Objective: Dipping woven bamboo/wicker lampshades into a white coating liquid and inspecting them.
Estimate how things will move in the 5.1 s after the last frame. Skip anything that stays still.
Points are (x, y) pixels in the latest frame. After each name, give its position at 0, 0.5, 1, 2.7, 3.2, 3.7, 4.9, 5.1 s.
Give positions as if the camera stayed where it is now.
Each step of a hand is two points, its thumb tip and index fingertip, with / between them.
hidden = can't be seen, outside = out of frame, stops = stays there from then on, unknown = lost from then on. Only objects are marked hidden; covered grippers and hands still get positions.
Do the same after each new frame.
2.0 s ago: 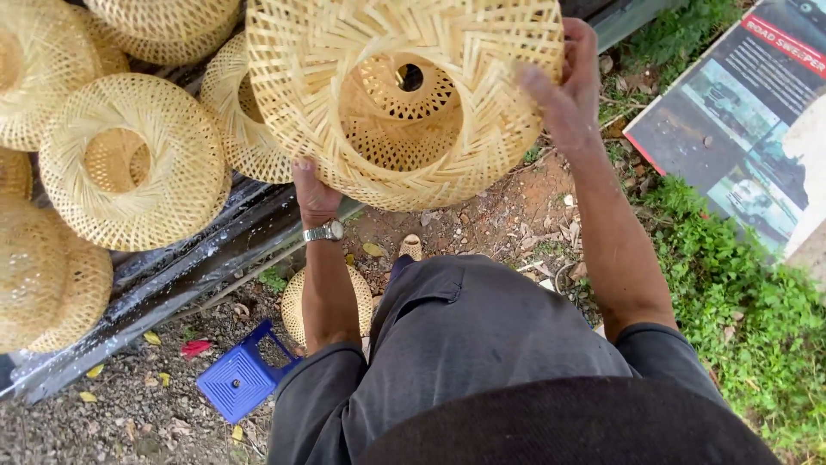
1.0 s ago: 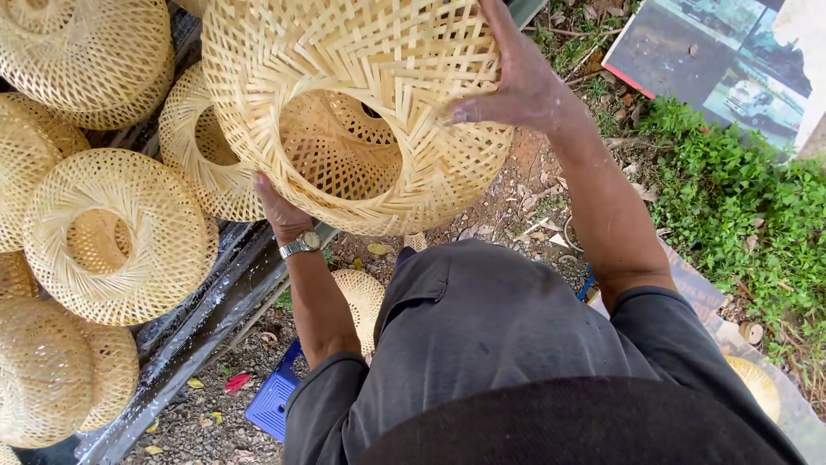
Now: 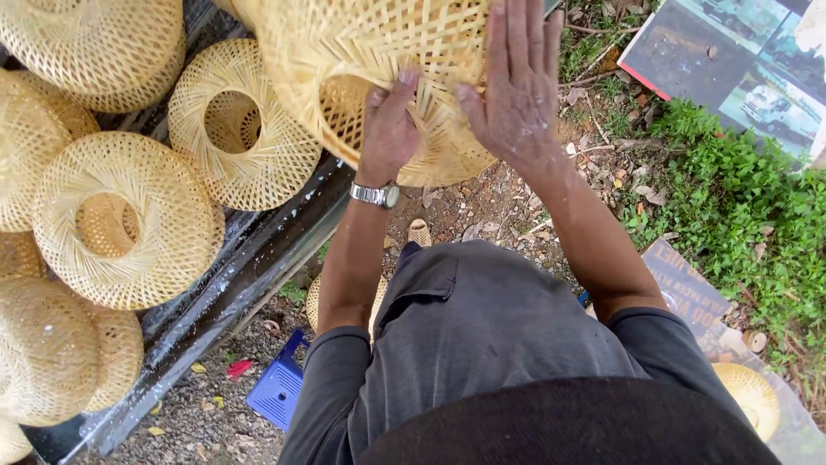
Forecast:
woven bamboo lampshade: (385, 71) (394, 65) (420, 83) (468, 70) (471, 51) (499, 64) (529, 28) (499, 56)
left hand: (412, 84)/(414, 63) (440, 73)/(450, 58) (455, 87)/(467, 81) (505, 44)/(510, 51) (501, 41)/(502, 59) (550, 76)/(552, 67) (579, 125)/(579, 67) (523, 76)/(518, 80)
right hand: (449, 93)/(494, 11) (439, 118)/(467, 3) (458, 132)/(498, 23) unknown

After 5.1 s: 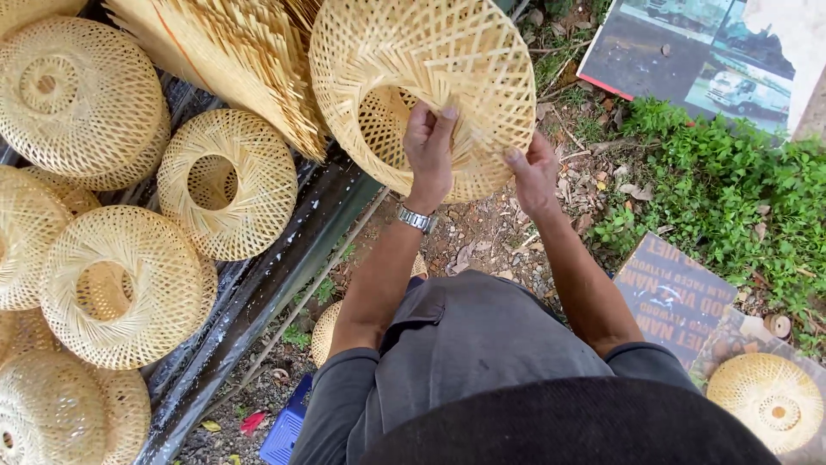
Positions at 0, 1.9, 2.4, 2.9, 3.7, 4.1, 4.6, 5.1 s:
woven bamboo lampshade: (422, 93) (476, 90) (470, 132) (501, 139) (511, 75) outside outside outside
left hand: (446, 106)/(445, 111) (341, 146)/(360, 108) (359, 171)/(382, 138) (363, 152)/(395, 117) (410, 133)/(426, 137) (351, 169)/(350, 169) (287, 170)/(234, 169) (282, 184)/(232, 175)
right hand: (510, 149)/(506, 122) (594, 95)/(661, 19) unknown

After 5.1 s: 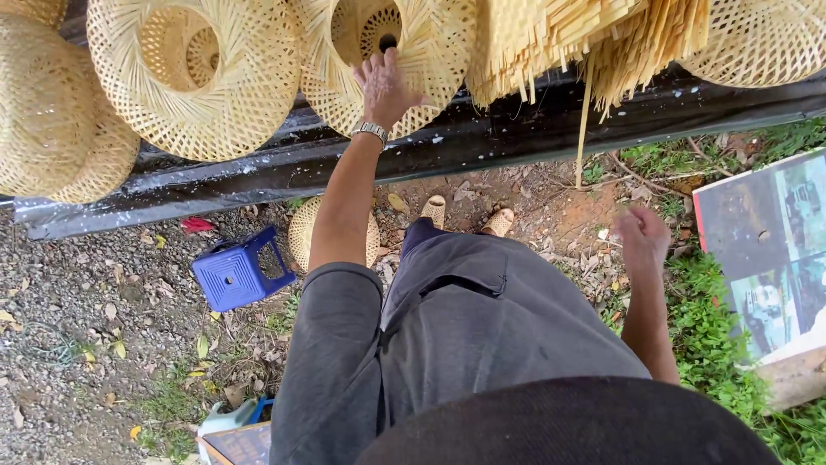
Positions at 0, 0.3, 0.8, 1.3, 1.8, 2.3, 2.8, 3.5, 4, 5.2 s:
woven bamboo lampshade: (385, 49) (395, 73) (460, 44) (406, 174) (389, 191) (390, 185) (392, 181) (376, 177) (381, 164) (383, 156)
left hand: (428, 103)/(390, 48) (437, 122)/(389, 61) (418, 133)/(342, 113) (365, 225)/(338, 209) (349, 223)/(317, 221) (353, 219)/(318, 214) (358, 215)/(320, 218) (337, 215)/(317, 201) (339, 215)/(314, 203) (354, 225)/(329, 220)
right hand: (624, 213)/(628, 207) (513, 154)/(527, 120) (571, 73)/(620, 33) (481, 162)/(469, 126) (397, 225)/(405, 170) (402, 245)/(398, 189) (393, 255)/(379, 190) (371, 231)/(358, 184) (391, 239)/(360, 197) (376, 240)/(345, 193)

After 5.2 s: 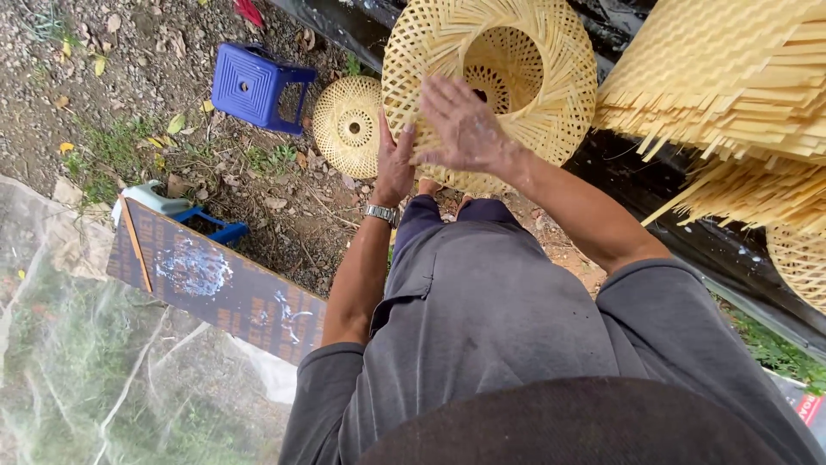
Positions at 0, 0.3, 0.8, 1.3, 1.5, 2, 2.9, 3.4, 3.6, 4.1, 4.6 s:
left hand: (406, 128)/(383, 104) (409, 135)/(386, 108) (412, 133)/(381, 110) (414, 135)/(383, 118) (418, 138)/(385, 122) (399, 116)/(384, 126) (403, 118)/(390, 109) (402, 119)/(384, 116) (404, 117)/(386, 114) (411, 127)/(391, 131) (413, 105)/(394, 104)
right hand: (415, 158)/(421, 92) (425, 164)/(427, 96) (420, 156)/(409, 108) (403, 129)/(407, 63) (416, 83)/(441, 21) (421, 129)/(428, 75) (435, 150)/(441, 95) (434, 168)/(450, 126) (442, 146)/(451, 109) (431, 146)/(444, 95) (425, 132)/(429, 87)

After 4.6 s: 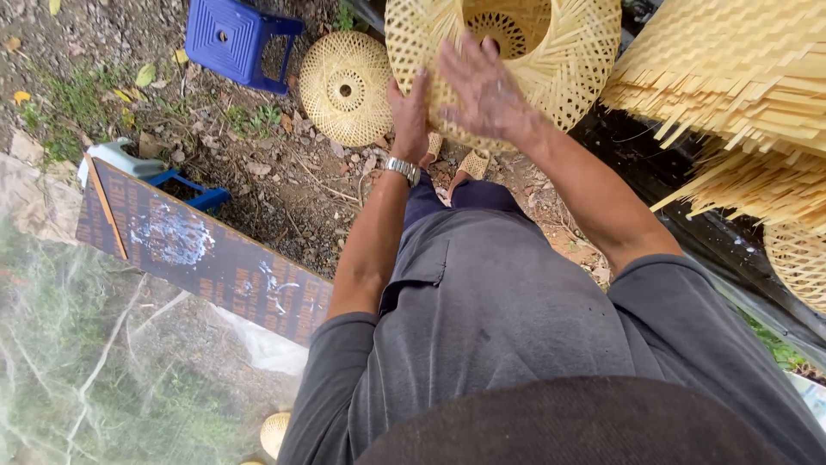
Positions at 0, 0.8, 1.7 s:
woven bamboo lampshade: (502, 41) (517, 27) (510, 28)
left hand: (422, 74)/(398, 70) (441, 52)/(405, 51) (459, 79)/(437, 69)
right hand: (435, 105)/(440, 54) (456, 130)/(466, 75) (476, 128)/(495, 63)

